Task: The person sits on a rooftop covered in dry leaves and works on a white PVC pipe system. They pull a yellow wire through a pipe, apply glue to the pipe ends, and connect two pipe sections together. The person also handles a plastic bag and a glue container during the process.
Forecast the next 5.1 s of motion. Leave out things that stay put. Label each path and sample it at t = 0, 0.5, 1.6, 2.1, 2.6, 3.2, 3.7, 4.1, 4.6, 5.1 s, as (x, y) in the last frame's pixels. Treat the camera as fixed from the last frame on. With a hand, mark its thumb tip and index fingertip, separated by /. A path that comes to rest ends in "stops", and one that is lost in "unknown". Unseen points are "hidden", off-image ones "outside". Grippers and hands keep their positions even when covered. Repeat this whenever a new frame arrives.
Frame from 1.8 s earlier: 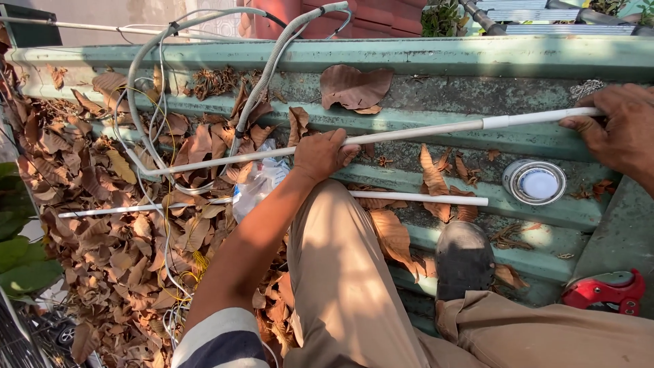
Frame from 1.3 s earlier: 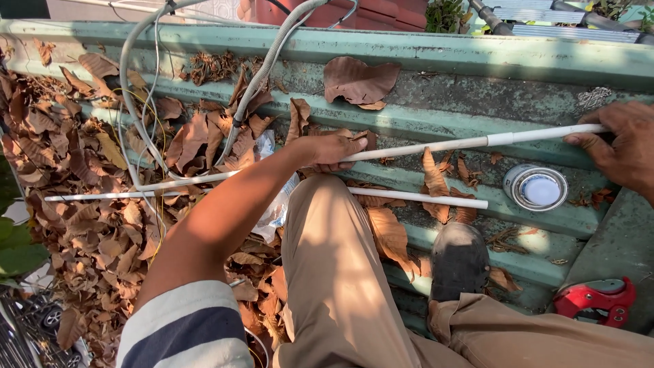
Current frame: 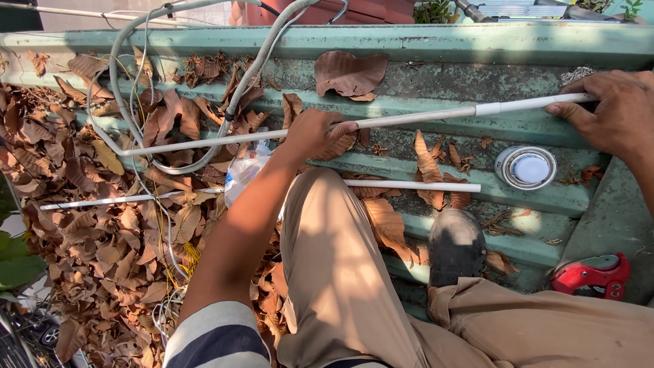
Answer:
looped gray corrugated conduit with cables: (189, 66) (189, 66) (169, 55) (294, 45) (242, 4) outside stops
left hand: (356, 128)/(343, 130) (300, 100)/(294, 102) (205, 48)/(217, 36) (357, 47)/(351, 27) outside (330, 105)/(325, 92) (348, 128)/(348, 118) (353, 122)/(350, 111) (355, 133)/(347, 122) (354, 129)/(345, 122)

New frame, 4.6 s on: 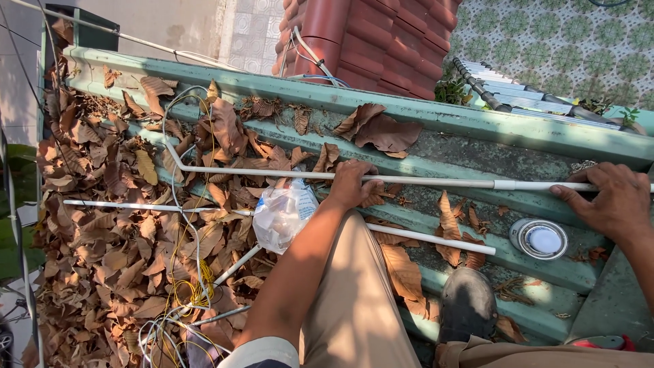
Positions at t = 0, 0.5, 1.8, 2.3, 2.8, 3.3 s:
long white PVC pipe with bent end: (424, 181) (422, 177) (398, 178) (400, 164) (409, 165) (381, 172)
tangled yellow wire: (194, 288) (194, 288) (194, 288) (191, 292) (245, 287) (245, 287)
left hand: (382, 182)/(376, 172) (382, 179)/(374, 171) (251, 313)/(244, 306) (225, 299)/(210, 289) (254, 304)/(255, 298) (252, 332)/(231, 320)
right hand: (556, 194)/(575, 182) (554, 190)/(574, 182) (503, 166)/(517, 151) (485, 196)/(500, 189) (490, 202)/(503, 194) (405, 263)/(405, 248)

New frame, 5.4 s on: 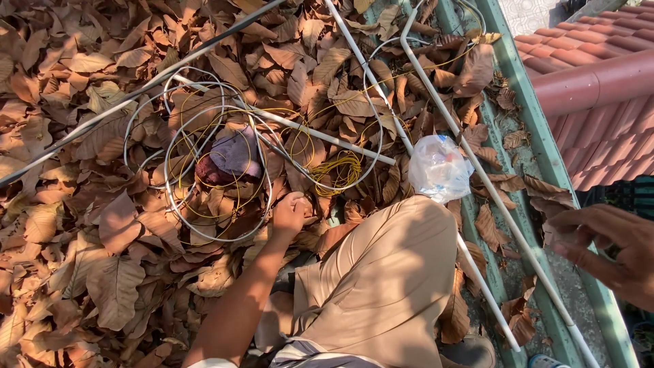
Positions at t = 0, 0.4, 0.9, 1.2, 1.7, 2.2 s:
metal pipe-bending spring rod: (268, 141) (280, 147) (231, 223) (217, 264) (206, 256) (165, 340)
coiled white cable: (204, 158) (204, 158) (195, 162) (204, 168) (190, 167) (135, 171)
left hand: (299, 199)/(303, 195) (313, 176)/(304, 170) (261, 220)/(257, 221) (239, 252)/(251, 247) (134, 249)/(186, 250) (110, 290)/(171, 319)
right hand: (562, 248)/(558, 221) (528, 249)/(520, 230) (543, 240)/(532, 224) (526, 221)/(526, 221) (497, 221)/(491, 212) outside/(285, 286)

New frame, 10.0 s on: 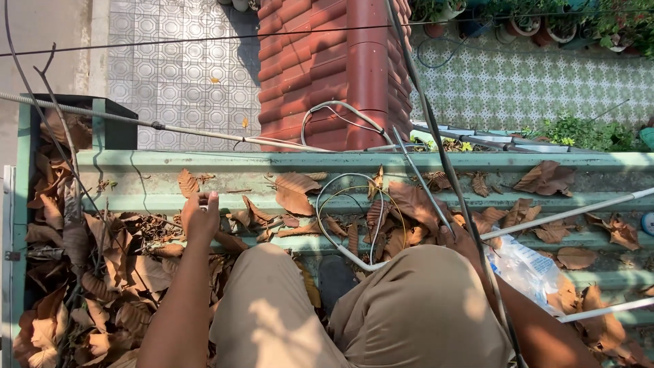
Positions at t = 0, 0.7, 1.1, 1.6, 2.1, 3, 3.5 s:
metal pipe-bending spring rod: (427, 189) (418, 189) (419, 188) (429, 207) (428, 210) (423, 203) (411, 191)
left hand: (214, 196)/(210, 199) (203, 175)/(172, 175) (206, 175)/(171, 173) (206, 174)/(171, 172) (206, 173)/(172, 170) (208, 176)/(174, 172) (206, 179)/(171, 178)
right hand: (437, 228)/(447, 241) (428, 226)/(438, 240) (432, 229)/(435, 238) (440, 239)/(442, 241) (441, 244)/(444, 246) (437, 241)/(440, 246) (419, 222)/(424, 227)

